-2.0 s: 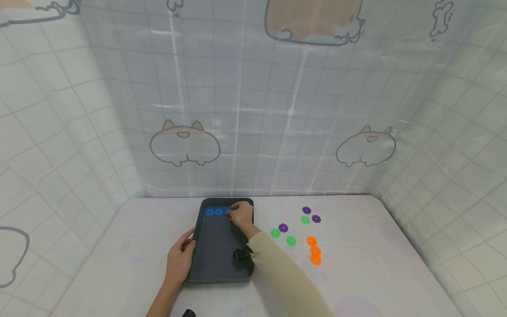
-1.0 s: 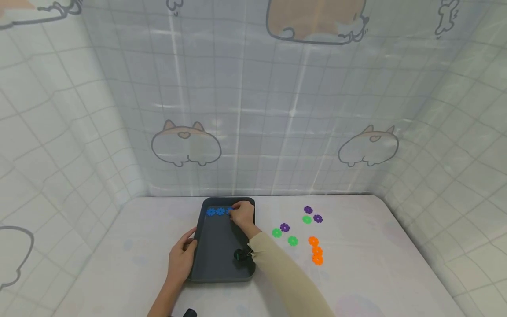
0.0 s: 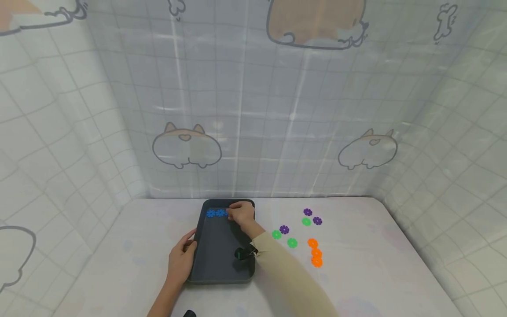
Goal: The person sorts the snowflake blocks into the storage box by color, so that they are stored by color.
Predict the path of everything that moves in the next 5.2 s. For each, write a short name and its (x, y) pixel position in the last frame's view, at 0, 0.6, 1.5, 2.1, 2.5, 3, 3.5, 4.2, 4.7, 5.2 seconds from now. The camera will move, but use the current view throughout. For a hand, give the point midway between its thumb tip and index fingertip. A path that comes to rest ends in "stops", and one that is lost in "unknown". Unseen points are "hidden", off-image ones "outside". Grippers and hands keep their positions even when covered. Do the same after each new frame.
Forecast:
green snowflake block: (292, 243) (292, 243) (292, 243) (292, 243) (292, 244) (292, 243) (290, 242) (260, 237) (235, 233) (220, 229)
right hand: (221, 210) (242, 206) (284, 230) (288, 242) (288, 245) (285, 245) (282, 243) (252, 235) (228, 231) (214, 226)

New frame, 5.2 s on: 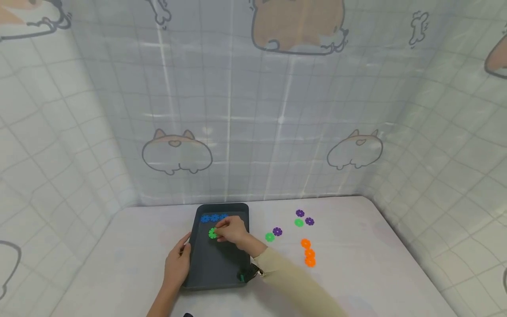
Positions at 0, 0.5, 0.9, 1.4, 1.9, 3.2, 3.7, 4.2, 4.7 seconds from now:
green snowflake block: (213, 233) (209, 231) (207, 230) stops

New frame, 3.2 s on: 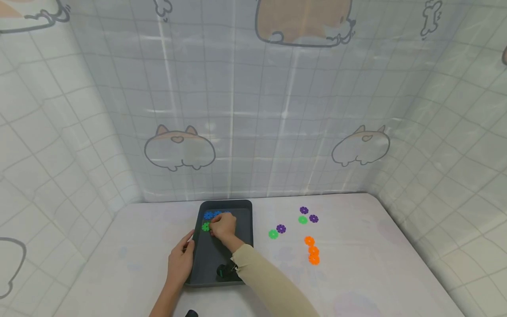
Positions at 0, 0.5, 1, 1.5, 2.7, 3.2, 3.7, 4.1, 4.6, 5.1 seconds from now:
green snowflake block: (273, 234) (273, 234) (273, 234) (273, 234) (273, 234) (273, 233) (273, 234) (275, 232) (263, 232) (249, 230)
right hand: (202, 226) (202, 226) (203, 227) (215, 225) (261, 231) (265, 235) (265, 236) (266, 236) (256, 229) (242, 227)

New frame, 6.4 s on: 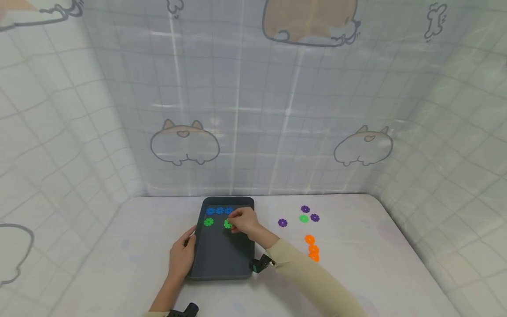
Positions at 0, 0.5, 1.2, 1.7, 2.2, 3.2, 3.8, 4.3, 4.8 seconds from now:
green snowflake block: (228, 224) (224, 220) (219, 221) stops
right hand: (220, 221) (217, 217) (213, 218) (212, 218) (211, 219) (212, 220) (212, 221) (212, 218) (235, 208)

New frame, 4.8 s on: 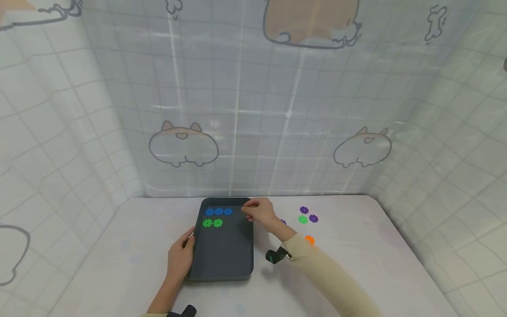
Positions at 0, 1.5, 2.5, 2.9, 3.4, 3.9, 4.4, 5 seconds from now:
green snowflake block: (303, 219) (303, 219) (302, 217) (291, 216) (277, 216) (262, 214) (245, 214) (233, 218)
right hand: (235, 209) (299, 218) (297, 218) (285, 214) (272, 214) (256, 211) (240, 212) (226, 216)

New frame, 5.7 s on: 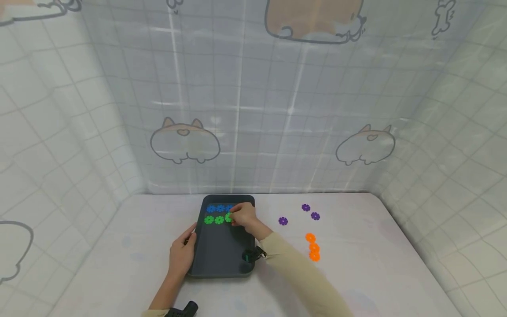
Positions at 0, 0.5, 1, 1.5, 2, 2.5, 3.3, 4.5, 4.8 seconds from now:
right hand: (222, 215) (221, 217) (223, 219) (223, 220) (223, 220) (231, 212) (273, 216) (275, 222) (270, 221)

